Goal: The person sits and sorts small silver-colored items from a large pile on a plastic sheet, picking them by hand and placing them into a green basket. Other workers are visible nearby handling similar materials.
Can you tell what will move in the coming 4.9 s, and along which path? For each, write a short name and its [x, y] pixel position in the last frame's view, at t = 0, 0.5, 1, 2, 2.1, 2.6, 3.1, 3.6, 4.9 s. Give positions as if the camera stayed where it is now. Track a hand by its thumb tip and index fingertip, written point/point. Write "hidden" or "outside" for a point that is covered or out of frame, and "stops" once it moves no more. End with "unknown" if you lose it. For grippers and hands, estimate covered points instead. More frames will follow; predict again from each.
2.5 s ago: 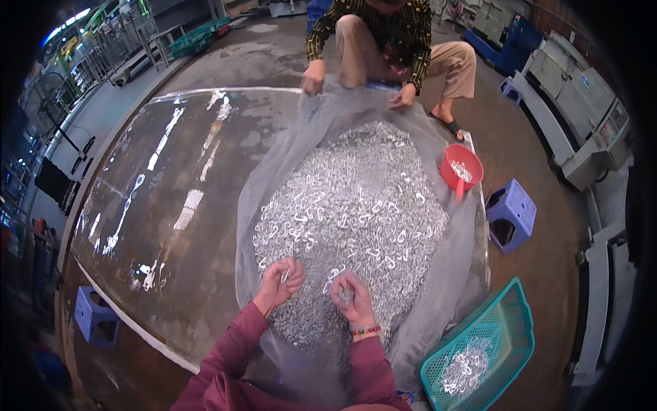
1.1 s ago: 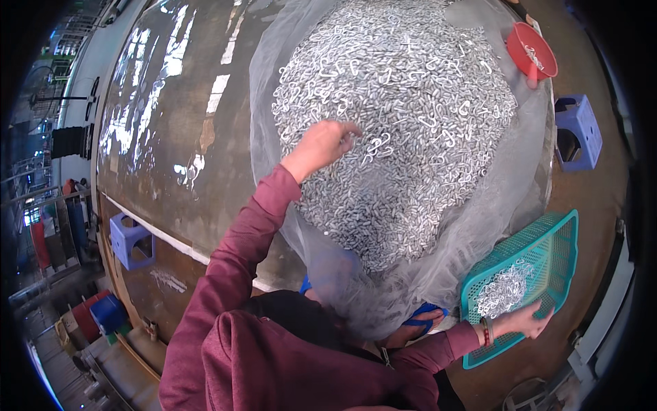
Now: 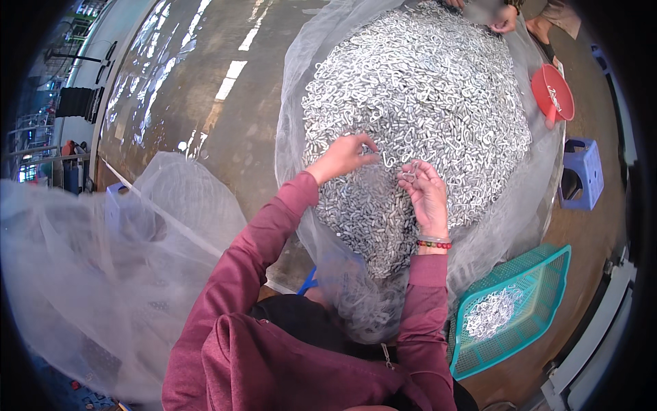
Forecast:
handful of silver hooks: hidden hidden hidden [378, 168] [377, 167] [367, 161] [372, 167] [351, 154] [374, 160]
handful of silver hooks: [413, 176] [410, 180] [407, 185] [404, 186] [409, 187] [433, 189] [459, 192] hidden [412, 186]
left hand: [371, 158]/[364, 153] [372, 156]/[365, 156] [365, 149]/[365, 143] [390, 170]/[392, 172] [388, 169]/[389, 174] [382, 164]/[382, 162] [389, 170]/[381, 176] [357, 142]/[364, 150] [395, 168]/[395, 162]
right hand: [415, 173]/[413, 161] [408, 155]/[410, 165] [400, 169]/[401, 164] [401, 164]/[398, 158] [397, 164]/[397, 158] [384, 170]/[383, 168] [478, 178]/[467, 186] [402, 173]/[403, 174] [418, 166]/[412, 156]

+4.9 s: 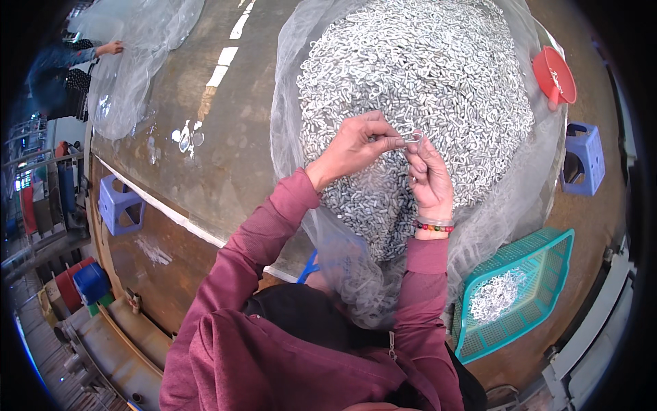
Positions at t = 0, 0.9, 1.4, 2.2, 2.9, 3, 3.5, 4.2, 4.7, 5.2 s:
handful of silver hooks: [376, 138] [342, 117] [322, 106] [326, 123] [329, 138] [333, 144] [341, 138] [306, 128] [337, 146] [319, 130]
handful of silver hooks: [416, 164] [419, 152] [470, 170] [419, 160] hidden hidden hidden [435, 159] hidden hidden
left hand: [397, 146]/[398, 139] [394, 136]/[395, 129] [318, 115]/[313, 127] [354, 150]/[348, 142] [329, 125]/[321, 132] [345, 131]/[338, 139] [349, 128]/[352, 138] [316, 101]/[319, 112] [350, 154]/[342, 148] [327, 112]/[333, 121]
right hand: [422, 143]/[415, 134] [420, 135]/[414, 129] [476, 148]/[465, 146] [426, 136]/[420, 148] [385, 150]/[389, 150] [396, 145]/[398, 150] [397, 155]/[408, 153] [432, 141]/[429, 136] [371, 159]/[379, 160] [387, 142]/[394, 136]

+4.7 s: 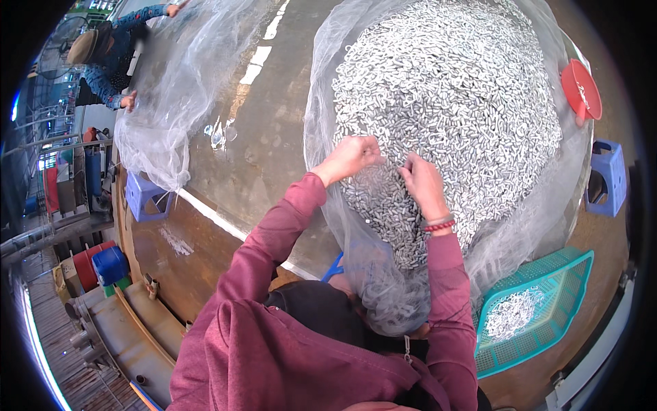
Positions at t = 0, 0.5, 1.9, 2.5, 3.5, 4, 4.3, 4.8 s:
handful of silver hooks: [370, 151] [353, 134] hidden hidden hidden hidden hidden hidden
handful of silver hooks: hidden hidden hidden hidden hidden [407, 150] [415, 159] [426, 161]
left hand: [382, 160]/[374, 153] [362, 116]/[367, 126] [415, 111]/[418, 94] [377, 135]/[371, 97] [410, 167]/[417, 160] [405, 161]/[411, 151] [411, 160]/[412, 154] [416, 161]/[423, 153]
right hand: [402, 167]/[410, 167] [419, 150]/[425, 144] [553, 265]/[553, 251] [477, 159]/[491, 135] [441, 185]/[443, 156] [436, 172]/[434, 165] [445, 169]/[439, 155] [443, 168]/[446, 152]

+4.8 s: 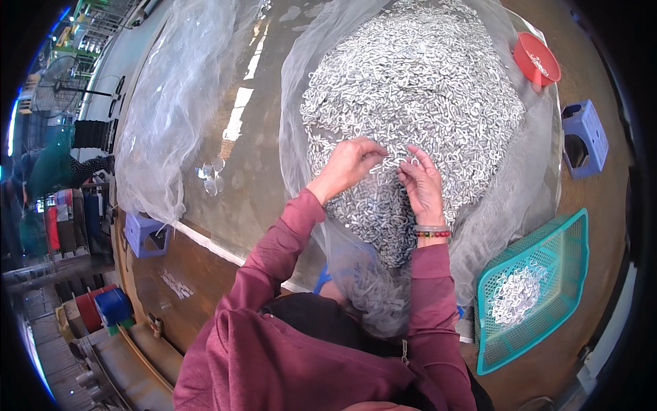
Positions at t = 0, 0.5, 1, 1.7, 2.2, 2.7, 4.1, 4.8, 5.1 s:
handful of silver hooks: [388, 157] [369, 153] [372, 154] [376, 154] [358, 149] [344, 146] [342, 151] [351, 146] [356, 143]
handful of silver hooks: [413, 163] [436, 170] [436, 175] [444, 188] hidden hidden hidden hidden hidden
left hand: [378, 159]/[384, 151] [363, 132]/[380, 139] [390, 168]/[391, 162] [387, 148]/[388, 144] [383, 176]/[373, 165] [352, 126]/[351, 135] [346, 145]/[336, 145] [391, 150]/[380, 156] [360, 125]/[359, 130]
right hand: [405, 161]/[407, 147] [447, 159]/[436, 151] [445, 163]/[434, 151] [452, 176]/[450, 171] [418, 156]/[426, 146] [422, 165]/[429, 155] [416, 162]/[415, 142] [411, 214]/[415, 209] [422, 194]/[424, 206]

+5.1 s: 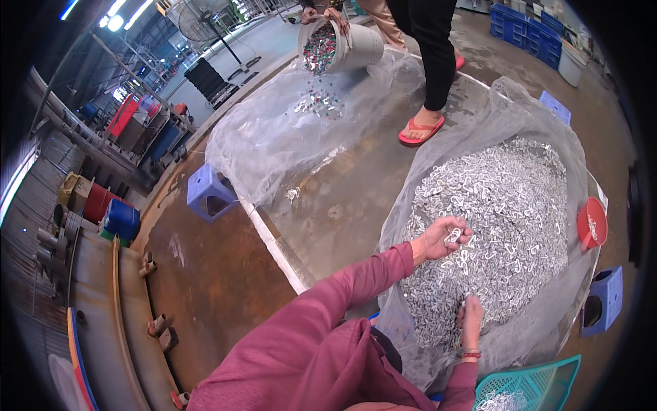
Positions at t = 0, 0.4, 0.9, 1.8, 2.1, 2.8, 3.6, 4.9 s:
handful of silver hooks: [454, 235] hidden hidden [444, 245] [444, 245] [444, 244] hidden hidden
left hand: [463, 224]/[461, 227] [455, 228]/[456, 232] [443, 265]/[438, 256] [461, 239]/[453, 247] [456, 266]/[450, 263] [455, 244]/[454, 244] [465, 250]/[458, 250] [473, 239]/[464, 244]
right hand: [468, 299]/[465, 308] [503, 302]/[499, 311] [475, 287]/[475, 290] [479, 284]/[476, 287] [505, 291]/[498, 296] [496, 292]/[492, 288] [487, 284]/[485, 292] [473, 275]/[478, 273]

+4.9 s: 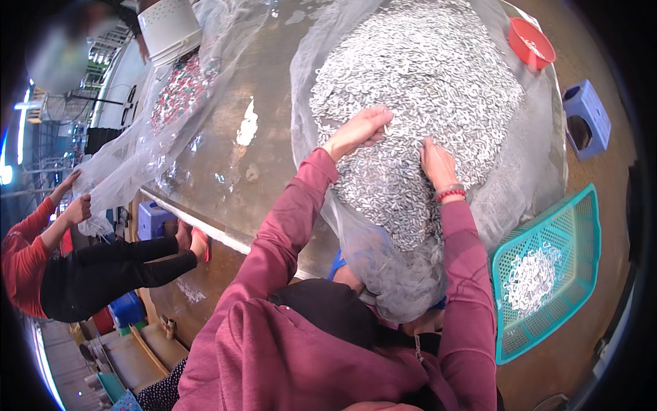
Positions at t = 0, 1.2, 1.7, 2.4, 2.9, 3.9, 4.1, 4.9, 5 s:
small bunch of silver hooks: hidden hidden hidden [410, 131] [329, 86] hidden hidden hidden hidden
left hand: [390, 116]/[383, 126] [394, 130]/[393, 128] [446, 134]/[451, 120] [408, 129]/[411, 132] [326, 76]/[335, 86] [387, 169]/[392, 159] [386, 172]/[389, 161] [410, 149]/[407, 142] [412, 149]/[410, 144]
right hand: [422, 150]/[426, 145] [477, 150]/[457, 132] [475, 147]/[466, 140] [540, 200]/[544, 191] [426, 153]/[445, 149] [446, 156]/[437, 157] [445, 168]/[440, 159] [479, 172]/[476, 161] [470, 171]/[471, 158]

